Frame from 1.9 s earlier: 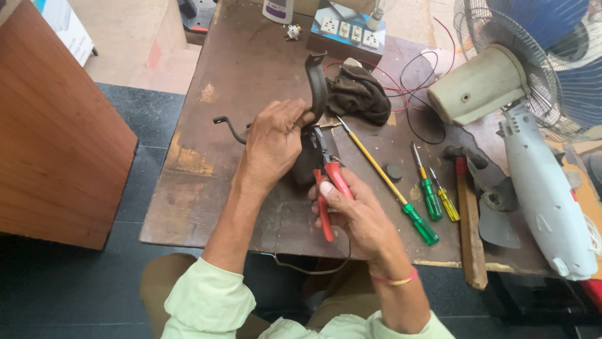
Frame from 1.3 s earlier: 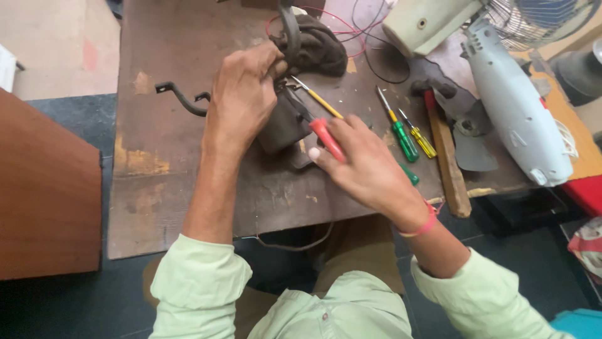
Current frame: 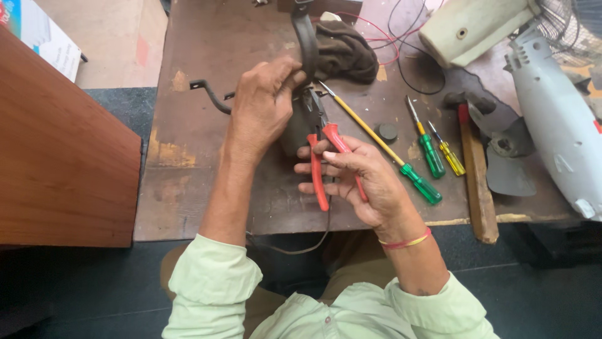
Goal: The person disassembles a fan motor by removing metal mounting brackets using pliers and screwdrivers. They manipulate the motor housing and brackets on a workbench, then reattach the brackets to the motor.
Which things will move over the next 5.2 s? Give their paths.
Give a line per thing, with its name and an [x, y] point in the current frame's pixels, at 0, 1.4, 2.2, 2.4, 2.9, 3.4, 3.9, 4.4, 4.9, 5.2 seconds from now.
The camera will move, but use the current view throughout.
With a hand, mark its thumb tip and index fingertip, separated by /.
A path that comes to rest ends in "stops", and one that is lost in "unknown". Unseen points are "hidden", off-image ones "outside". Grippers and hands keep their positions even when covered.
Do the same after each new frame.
red-handled pliers: [325, 141] [376, 110] [384, 118] stops
dark cylindrical fan motor: [297, 124] [300, 124] [287, 129] [293, 135] [295, 139] [296, 133] [289, 137] [255, 145] [269, 149] [270, 155]
curved metal mounting bracket: [307, 40] [273, 55] [279, 49] [268, 60] [274, 65] [273, 64] [262, 68] [234, 96] [248, 89] [243, 91]
left hand: [297, 75]/[297, 66] [293, 87]/[277, 86] [278, 91]/[275, 86] [279, 98]/[274, 95] [281, 103]/[279, 96] [281, 102]/[278, 95] [268, 107]/[266, 100] [249, 124]/[249, 117] [257, 120]/[253, 117] [254, 121]/[250, 118]
right hand: [332, 153]/[316, 144] [392, 108]/[388, 113] [301, 121]/[305, 108] [301, 117]/[303, 106] [296, 110]/[298, 104] [295, 107]/[297, 97] [296, 107]/[298, 98] [279, 123]/[282, 113] [288, 117]/[291, 107] [290, 121]/[295, 113]

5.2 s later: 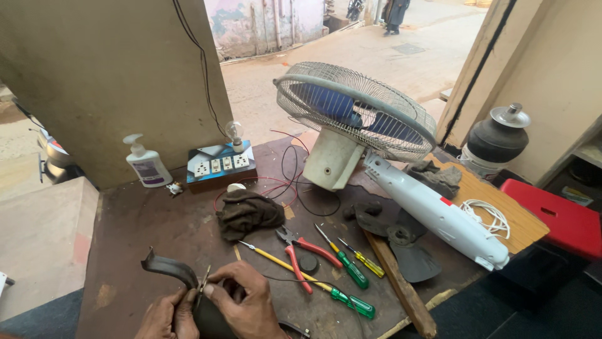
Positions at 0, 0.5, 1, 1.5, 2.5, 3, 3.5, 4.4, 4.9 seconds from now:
dark cylindrical fan motor: [213, 318] [202, 319] [201, 318] [198, 315] [212, 313] [218, 306] [224, 303] [221, 301] [226, 304]
curved metal mounting bracket: [173, 268] [166, 270] [164, 270] [162, 268] [173, 268] [178, 262] [184, 257] [178, 261] [177, 259]
left hand: [189, 292]/[184, 291] [179, 292]/[184, 288] [186, 297]/[190, 295] [184, 290]/[183, 289] [190, 295]/[187, 289] [191, 297]/[187, 283] stops
right hand: [210, 292]/[213, 283] [207, 291]/[210, 283] [206, 291]/[208, 284] [207, 294]/[205, 286] [207, 293]/[209, 283] [213, 288]/[213, 276] [219, 278]/[219, 267] [228, 285]/[229, 276] [209, 280]/[208, 272]

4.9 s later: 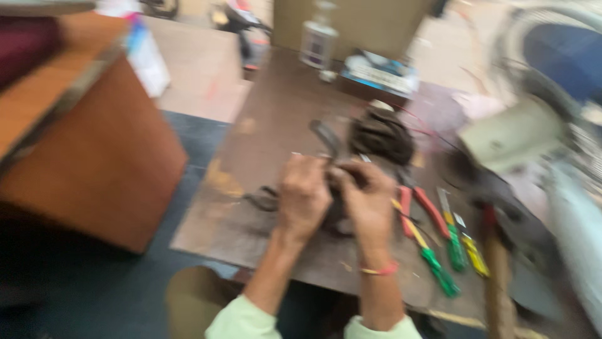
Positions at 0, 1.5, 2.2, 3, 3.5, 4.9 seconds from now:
curved metal mounting bracket: [326, 137] [293, 223] [295, 236] [295, 234] [298, 239] [289, 239]
left hand: [320, 171]/[324, 159] [316, 246]/[311, 243] [319, 253]/[315, 250] [319, 254]/[314, 252] [320, 257]/[314, 254] [311, 260]/[305, 256]
right hand: [336, 171]/[338, 165] [347, 244]/[349, 232] [337, 256]/[337, 246] [337, 255]/[333, 245] [333, 258]/[334, 245] [333, 258]/[332, 248]

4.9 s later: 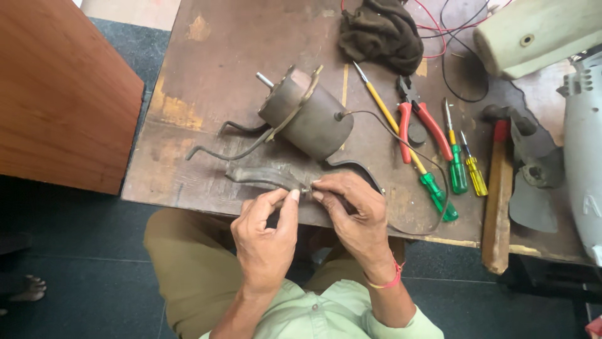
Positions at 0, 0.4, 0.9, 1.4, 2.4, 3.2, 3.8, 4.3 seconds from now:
dark cylindrical fan motor: [307, 115] [307, 115] [307, 115] [307, 115] [307, 115] [317, 85] [323, 74] [333, 74]
curved metal mounting bracket: [265, 176] [262, 185] [246, 181] [273, 178] [281, 167] stops
left hand: [294, 197]/[287, 194] [291, 201]/[284, 199] [269, 199]/[269, 195] [294, 198]/[284, 189] [257, 139]/[253, 139] [274, 50]/[285, 46] [283, 78]/[282, 83] [300, 62]/[298, 55]
right hand: [320, 194]/[319, 184] [316, 206]/[308, 195] [313, 198]/[316, 190] [313, 202]/[312, 191] [321, 183]/[319, 170] [319, 120]/[336, 87] [312, 110]/[336, 39] [336, 83]/[352, 44]

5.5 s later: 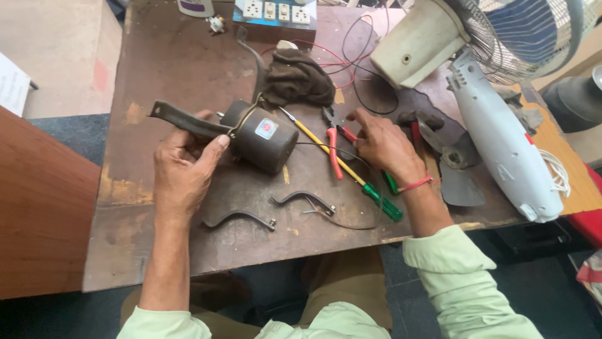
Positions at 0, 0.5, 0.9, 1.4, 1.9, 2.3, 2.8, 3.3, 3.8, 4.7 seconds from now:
red-handled pliers: [339, 137] [368, 82] [347, 167] [344, 164] [263, 192] [254, 173] [252, 173] [249, 176] [257, 178] [254, 170]
left hand: [224, 139]/[216, 126] [225, 130]/[219, 129] [227, 140]/[224, 131] [222, 135]/[219, 130] [221, 129]/[217, 131] [220, 122]/[206, 135] [220, 122]/[209, 132] [221, 123]/[212, 128] [225, 125]/[215, 134] [221, 133]/[218, 131]
right hand: [359, 141]/[351, 125] [372, 88]/[373, 80] [352, 176]/[355, 160] [340, 181]/[343, 168] [291, 225]/[273, 188] [289, 197]/[272, 167] [287, 196]/[271, 167] [277, 194]/[269, 170] [281, 189]/[275, 180] [290, 176]/[272, 167]

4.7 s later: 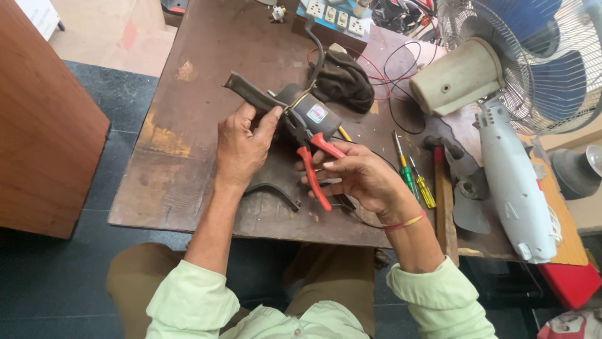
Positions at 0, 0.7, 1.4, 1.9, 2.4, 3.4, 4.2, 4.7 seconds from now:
red-handled pliers: [310, 148] [313, 145] [320, 159] [309, 152] [312, 148] [310, 148] [311, 148] [337, 163]
right hand: [331, 165]/[312, 154] [324, 174]/[315, 154] [322, 192]/[317, 169] [327, 178]/[312, 164] [331, 173]/[316, 163] [330, 169]/[313, 158] [328, 174]/[313, 156] [344, 191]/[339, 171]

